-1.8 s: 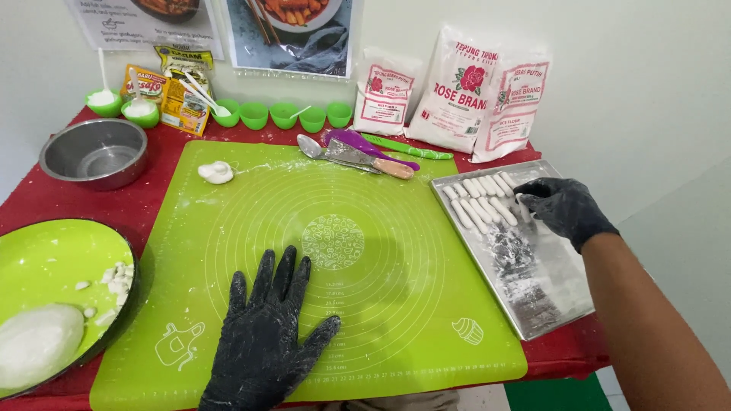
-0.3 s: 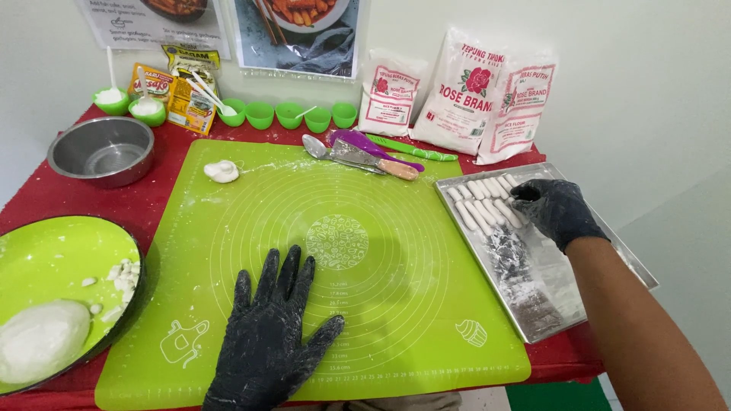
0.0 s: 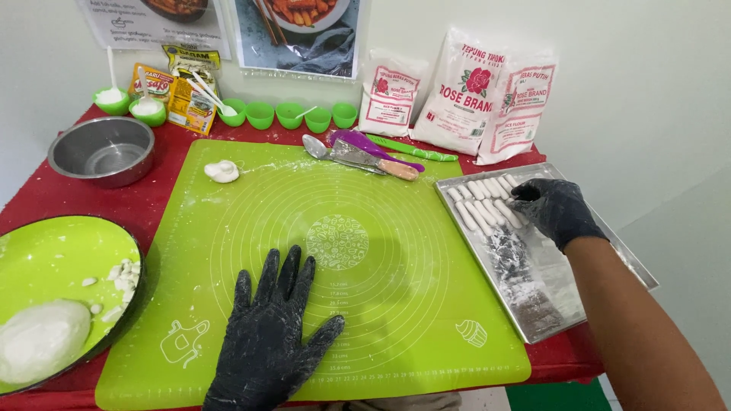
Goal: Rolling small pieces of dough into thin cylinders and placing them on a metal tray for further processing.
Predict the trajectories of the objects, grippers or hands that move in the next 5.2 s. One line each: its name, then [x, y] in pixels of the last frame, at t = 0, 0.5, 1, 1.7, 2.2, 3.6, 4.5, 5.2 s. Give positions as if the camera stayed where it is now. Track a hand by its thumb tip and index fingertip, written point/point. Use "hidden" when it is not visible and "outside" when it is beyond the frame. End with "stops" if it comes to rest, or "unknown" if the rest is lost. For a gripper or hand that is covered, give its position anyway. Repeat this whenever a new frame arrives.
left hand: [338, 321]/[311, 259] [338, 321]/[311, 258] [338, 321]/[310, 259] [338, 321]/[310, 257] [337, 321]/[311, 258] [386, 321]/[380, 261] [294, 267]/[275, 219] [285, 258]/[266, 221]
right hand: [512, 204]/[517, 193] [518, 199]/[515, 192] [524, 197]/[520, 191] [523, 199]/[517, 191] [547, 226]/[534, 214] [410, 353]/[399, 297] [318, 229]/[304, 196] [222, 178]/[214, 157]

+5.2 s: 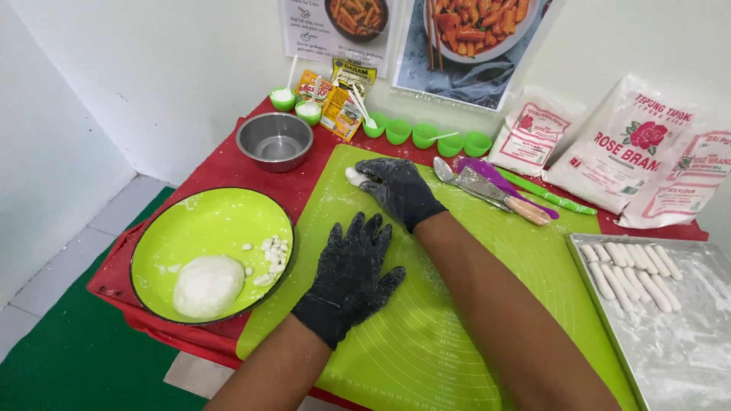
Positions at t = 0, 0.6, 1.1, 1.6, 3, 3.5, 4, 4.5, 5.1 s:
small white dough piece: hidden hidden hidden hidden [400, 131] [398, 163] hidden hidden [373, 172]
right hand: [358, 184]/[355, 163] [361, 179]/[359, 169] [368, 183]/[361, 166] [366, 175]/[362, 166] [395, 136]/[399, 123] [385, 170]/[384, 158] [364, 185]/[358, 168] [363, 176]/[362, 168] [369, 179]/[366, 160]

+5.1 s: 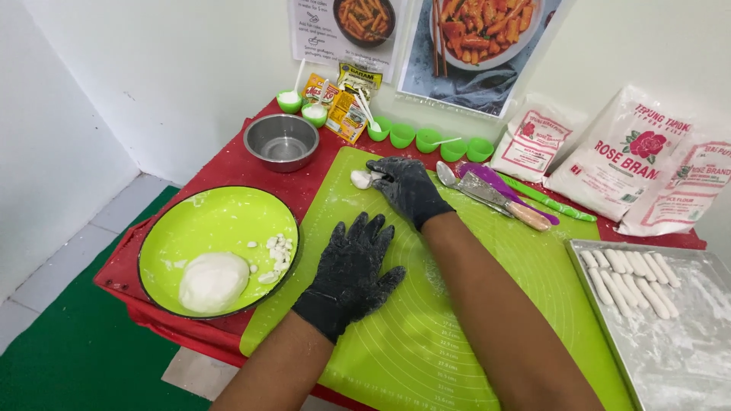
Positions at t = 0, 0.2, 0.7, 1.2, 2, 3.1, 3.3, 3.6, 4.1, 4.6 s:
small white dough piece: [376, 175] [384, 167] [406, 146] [467, 189] hidden [481, 213] [482, 216] [485, 221] [486, 215] [488, 208]
left hand: [402, 272]/[390, 234] [401, 272]/[389, 234] [402, 271]/[391, 232] [400, 273]/[391, 231] [488, 237]/[488, 189] [499, 214]/[491, 206] [488, 217]/[485, 215] [482, 204]/[483, 207] [481, 206]/[478, 198] [483, 200]/[482, 200]
right hand: [372, 181]/[369, 163] [367, 178]/[369, 165] [392, 149]/[396, 133] [444, 189]/[441, 177] [473, 211]/[463, 203] [469, 221]/[486, 178] [467, 223]/[479, 183] [466, 218]/[486, 178] [457, 220]/[474, 193] [474, 216]/[486, 191]

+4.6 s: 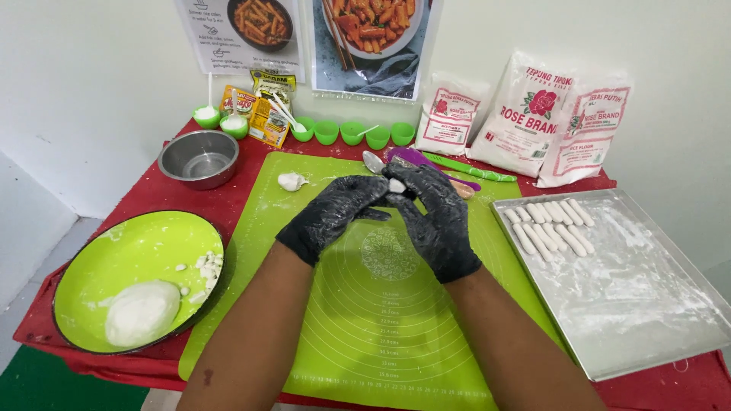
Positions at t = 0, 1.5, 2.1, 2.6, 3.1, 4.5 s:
small white dough piece: [396, 186] [388, 190] hidden hidden [354, 203] hidden
left hand: [391, 179]/[394, 180] [378, 169]/[393, 169] [418, 172]/[430, 175] [277, 153]/[298, 125] [309, 153]/[346, 129] [323, 148]/[362, 142]
right hand: [382, 196]/[387, 171] [378, 201]/[389, 176] [414, 185]/[421, 142] [334, 239]/[329, 201] [350, 235]/[354, 180] [340, 249]/[332, 198]

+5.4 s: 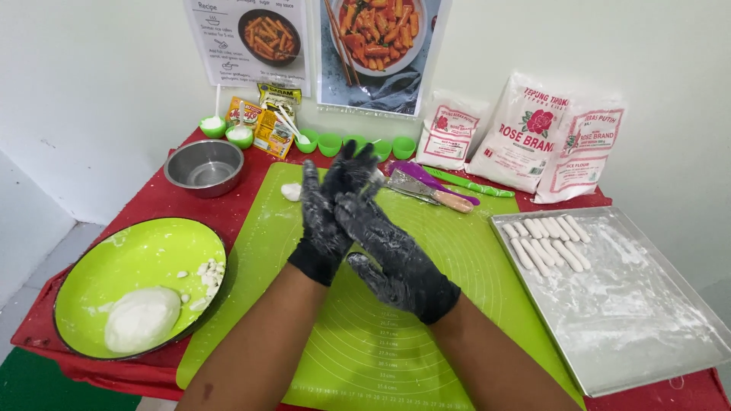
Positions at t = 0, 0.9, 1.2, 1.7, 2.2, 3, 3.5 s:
left hand: [308, 158]/[353, 140] [301, 159]/[344, 137] [325, 158]/[373, 144] [323, 162]/[378, 147] [331, 162]/[377, 153] [295, 157]/[340, 135] [296, 165]/[340, 139]
right hand: [353, 259]/[341, 215] [360, 247]/[350, 209] [360, 238]/[357, 192] [356, 240]/[357, 192] [355, 246]/[353, 195] [350, 259]/[334, 216] [362, 237]/[351, 210]

